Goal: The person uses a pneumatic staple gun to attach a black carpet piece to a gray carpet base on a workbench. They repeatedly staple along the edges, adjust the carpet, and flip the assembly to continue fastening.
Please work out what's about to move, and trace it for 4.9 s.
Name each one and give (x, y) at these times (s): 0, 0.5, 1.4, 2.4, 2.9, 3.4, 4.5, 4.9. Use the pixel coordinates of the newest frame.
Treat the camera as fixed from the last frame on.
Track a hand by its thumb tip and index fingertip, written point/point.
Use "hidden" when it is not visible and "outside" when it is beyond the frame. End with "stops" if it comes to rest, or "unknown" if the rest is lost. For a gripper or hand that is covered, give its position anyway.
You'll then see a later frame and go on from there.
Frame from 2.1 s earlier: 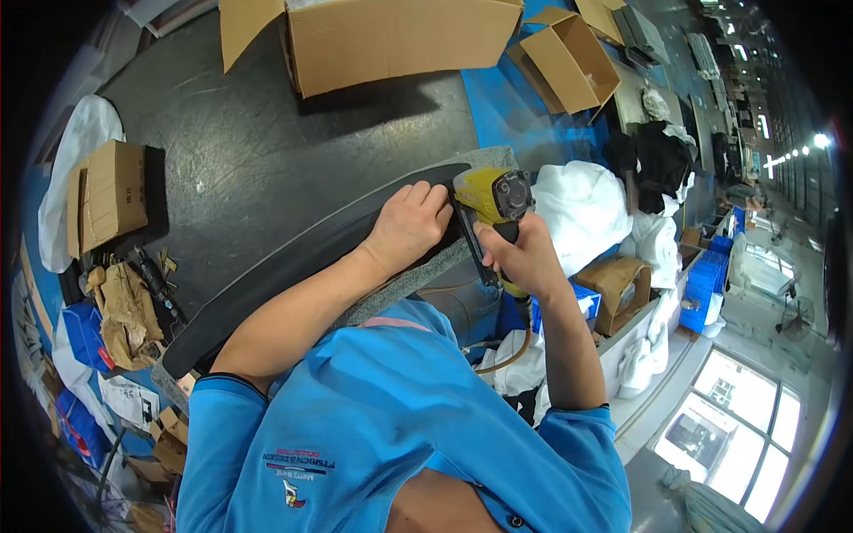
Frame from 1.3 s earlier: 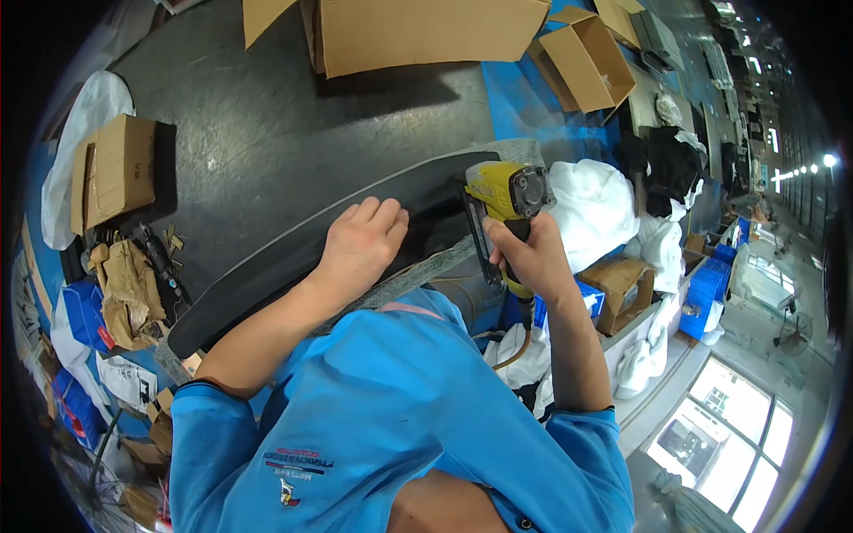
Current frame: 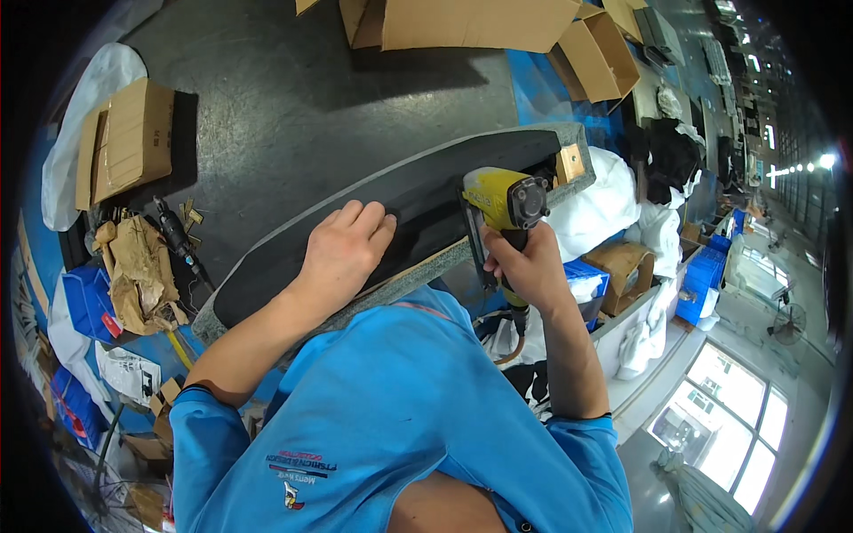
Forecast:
yellow pneumatic staple gun: (501, 217) (429, 252) (448, 244) (405, 273) (348, 306) (348, 310) (322, 352) (469, 345)
gray carpeted base panel: (400, 227) (388, 232) (361, 265) (352, 265) (339, 255) (320, 271) (286, 289) (382, 257)
left hand: (377, 242)/(392, 219) (365, 250)/(379, 231) (312, 256)/(318, 246) (325, 285)/(333, 262) (314, 296)/(321, 273) (269, 310)/(274, 288) (258, 340)/(250, 324) (258, 295)/(253, 268)
right hand: (484, 233)/(482, 234) (418, 278)/(424, 271) (430, 248)/(436, 245) (400, 276)/(405, 283) (347, 318)/(358, 322) (346, 312)/(347, 302) (322, 361)/(328, 350) (455, 351)/(462, 350)

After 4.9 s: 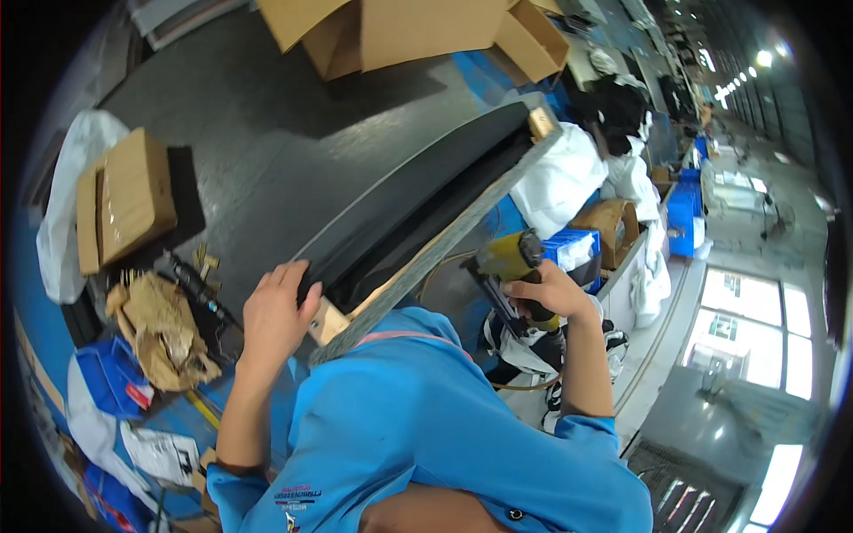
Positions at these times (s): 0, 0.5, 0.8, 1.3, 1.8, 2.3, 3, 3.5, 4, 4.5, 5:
yellow pneumatic staple gun: (517, 273) (503, 196) (474, 167) (476, 186) stops
gray carpeted base panel: (426, 220) (408, 215) (341, 232) (368, 172) (390, 190) stops
black carpet piece: hidden hidden hidden hidden outside outside outside outside (531, 436) (535, 315) (480, 169)
left hand: (316, 286)/(305, 263) (290, 297)/(287, 273) (263, 312)/(261, 292) (289, 197)/(279, 177) (467, 309)/(469, 305) (454, 408)/(454, 400) (431, 428)/(430, 416) (477, 449)/(479, 441) (462, 387)/(462, 377) (328, 364)/(310, 347) (213, 300)/(194, 292)
right hand: (505, 289)/(509, 290) (491, 205)/(495, 193) (455, 182)/(458, 177) (453, 298)/(449, 313) (441, 442)/(435, 441) outside outside outside (522, 427)/(529, 418) (583, 250)/(584, 245) (522, 113)/(528, 115)

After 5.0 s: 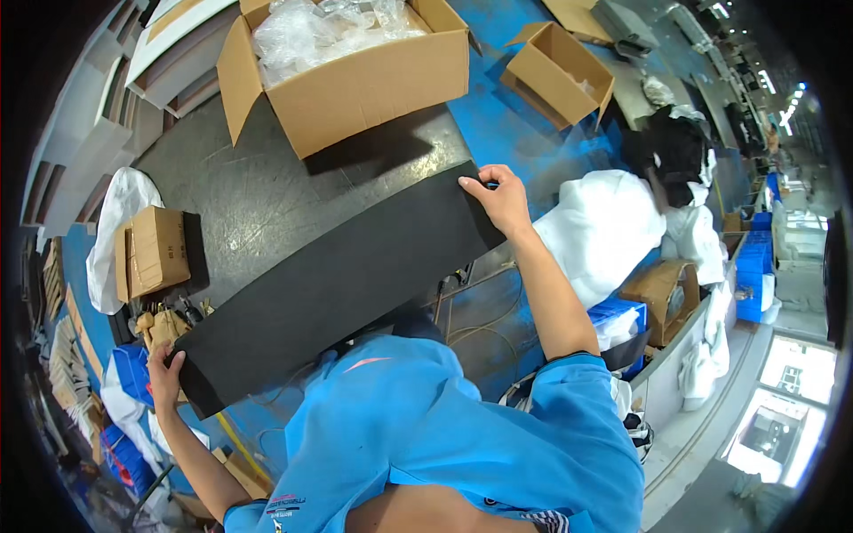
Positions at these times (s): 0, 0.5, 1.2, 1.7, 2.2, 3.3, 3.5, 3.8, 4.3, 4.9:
yellow pneumatic staple gun: (460, 276) hidden hidden (469, 238) (488, 230) (476, 148) (475, 144) (471, 146) (484, 136) (474, 156)
black carpet piece: (340, 286) (346, 278) (394, 236) (418, 184) (401, 199) (355, 262) stops
left hand: (179, 356)/(170, 346) (167, 354)/(158, 342) (484, 245)/(458, 195) (493, 247)/(467, 200) (492, 248)/(470, 199) (499, 236)/(479, 186) (499, 235)/(480, 186) (500, 237)/(480, 187) (500, 236)/(480, 186) (495, 231)/(474, 190)
right hand: (466, 184)/(482, 183) (464, 182)/(465, 163) (456, 174)/(452, 172) (451, 256)/(468, 252) (475, 241)/(481, 239) (524, 162)/(489, 151) (525, 158)/(493, 149) (522, 157)/(499, 149) (519, 152)/(518, 153) (492, 176)/(495, 186)

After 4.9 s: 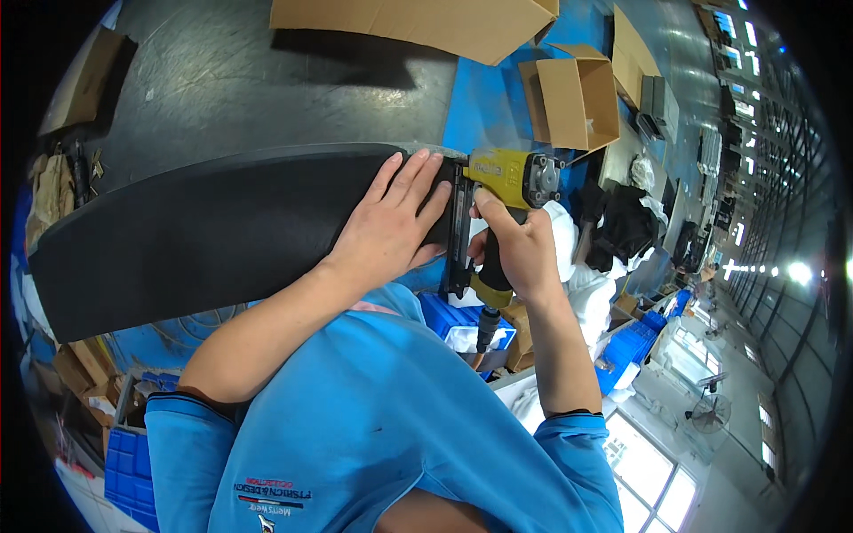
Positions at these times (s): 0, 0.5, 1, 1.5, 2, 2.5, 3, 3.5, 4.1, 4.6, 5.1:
yellow pneumatic staple gun: (503, 203) (485, 205) (498, 245) (251, 309) (166, 343) (42, 320) (34, 302) (35, 300) (31, 306) (238, 297) (406, 181)
black carpet piece: (247, 240) (233, 240) (229, 236) (157, 234) (147, 241) (99, 270) (74, 278) (74, 272) (75, 275) (119, 260) (131, 257)
left hand: (436, 244)/(442, 187) (415, 217)/(421, 200) (304, 209)/(310, 174) (63, 245)/(47, 231) (58, 238)/(56, 227) (61, 243)/(57, 236) (59, 248)/(56, 244) (60, 250)/(57, 243) (59, 249)/(57, 241) (88, 323)/(81, 290) (76, 323)/(76, 302)
right hand: (479, 195)/(471, 201) (459, 200)/(451, 207) (473, 247)/(468, 237) (274, 292)/(284, 261) (191, 330)/(202, 300) (69, 306)/(82, 306) (57, 289)/(71, 294) (58, 294)/(68, 289) (54, 298)/(64, 298) (270, 297)/(295, 263) (406, 200)/(452, 164)

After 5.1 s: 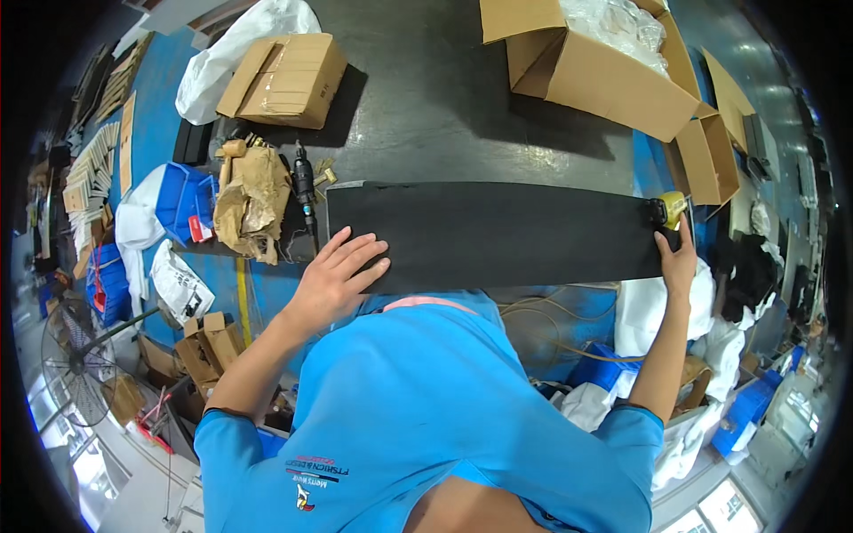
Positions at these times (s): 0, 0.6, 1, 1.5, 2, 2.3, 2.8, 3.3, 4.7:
yellow pneumatic staple gun: (670, 220) (670, 227) (670, 227) (670, 227) (670, 227) (676, 219) (488, 302) (420, 299) (543, 228)
black carpet piece: (500, 236) (480, 214) (479, 222) (478, 222) (479, 223) (489, 226) (469, 229) (453, 230) (449, 228)
left hand: (370, 287)/(385, 264) (358, 251)/(370, 231) (353, 270)/(371, 251) (350, 266)/(370, 252) (358, 268)/(381, 258) (355, 270)/(379, 260) (360, 268)/(381, 267) (364, 268)/(382, 266) (361, 256)/(344, 251)
right hand: (659, 235)/(681, 213) (522, 248)/(524, 235) (476, 271)/(463, 254) (436, 275)/(431, 251) (576, 224)/(592, 203) (662, 222)/(688, 213) (486, 305)/(488, 312) (408, 308)/(414, 313) (548, 270)/(567, 228)

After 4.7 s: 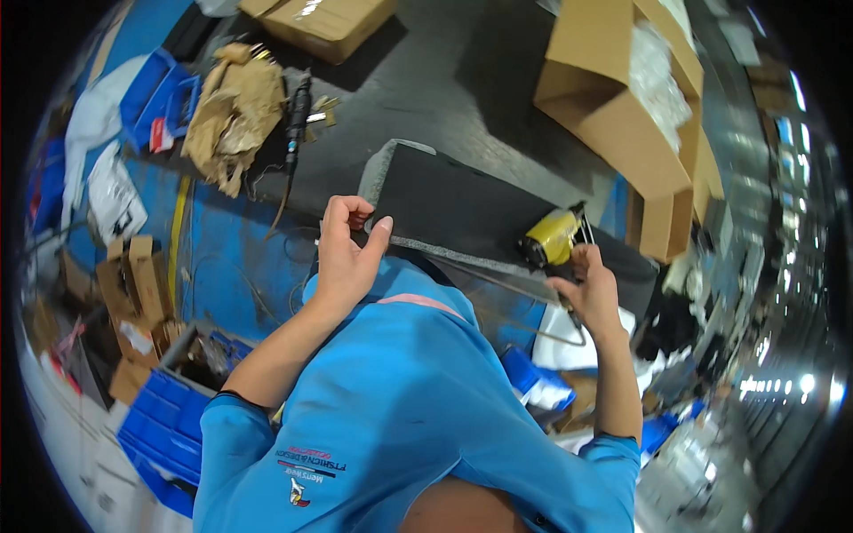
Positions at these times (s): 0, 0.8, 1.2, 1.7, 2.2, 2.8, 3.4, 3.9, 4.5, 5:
yellow pneumatic staple gun: (560, 248) (559, 273) (559, 273) (559, 273) (559, 273) (558, 249) (434, 279) (420, 285) (489, 257) (461, 195)
black carpet piece: (493, 224) (486, 222) (486, 216) (481, 218) (486, 224) (505, 224) (498, 221) (500, 223) (525, 219) (544, 230)
left hand: (386, 221)/(367, 210) (405, 224)/(388, 220) (392, 215)/(388, 230) (394, 215)/(392, 236) (393, 231)/(392, 188) (388, 236)/(415, 190) (389, 237)/(419, 190) (388, 240)/(420, 192) (426, 172)/(433, 148) (423, 173)/(432, 152)
right hand: (549, 284)/(575, 253) (422, 161)/(416, 150) (410, 155)/(416, 141) (403, 153)/(410, 147) (398, 156)/(400, 141) (551, 272)/(587, 230) (412, 280)/(404, 287) (392, 285)/(388, 290) (468, 248)/(462, 251) (438, 199)/(433, 208)

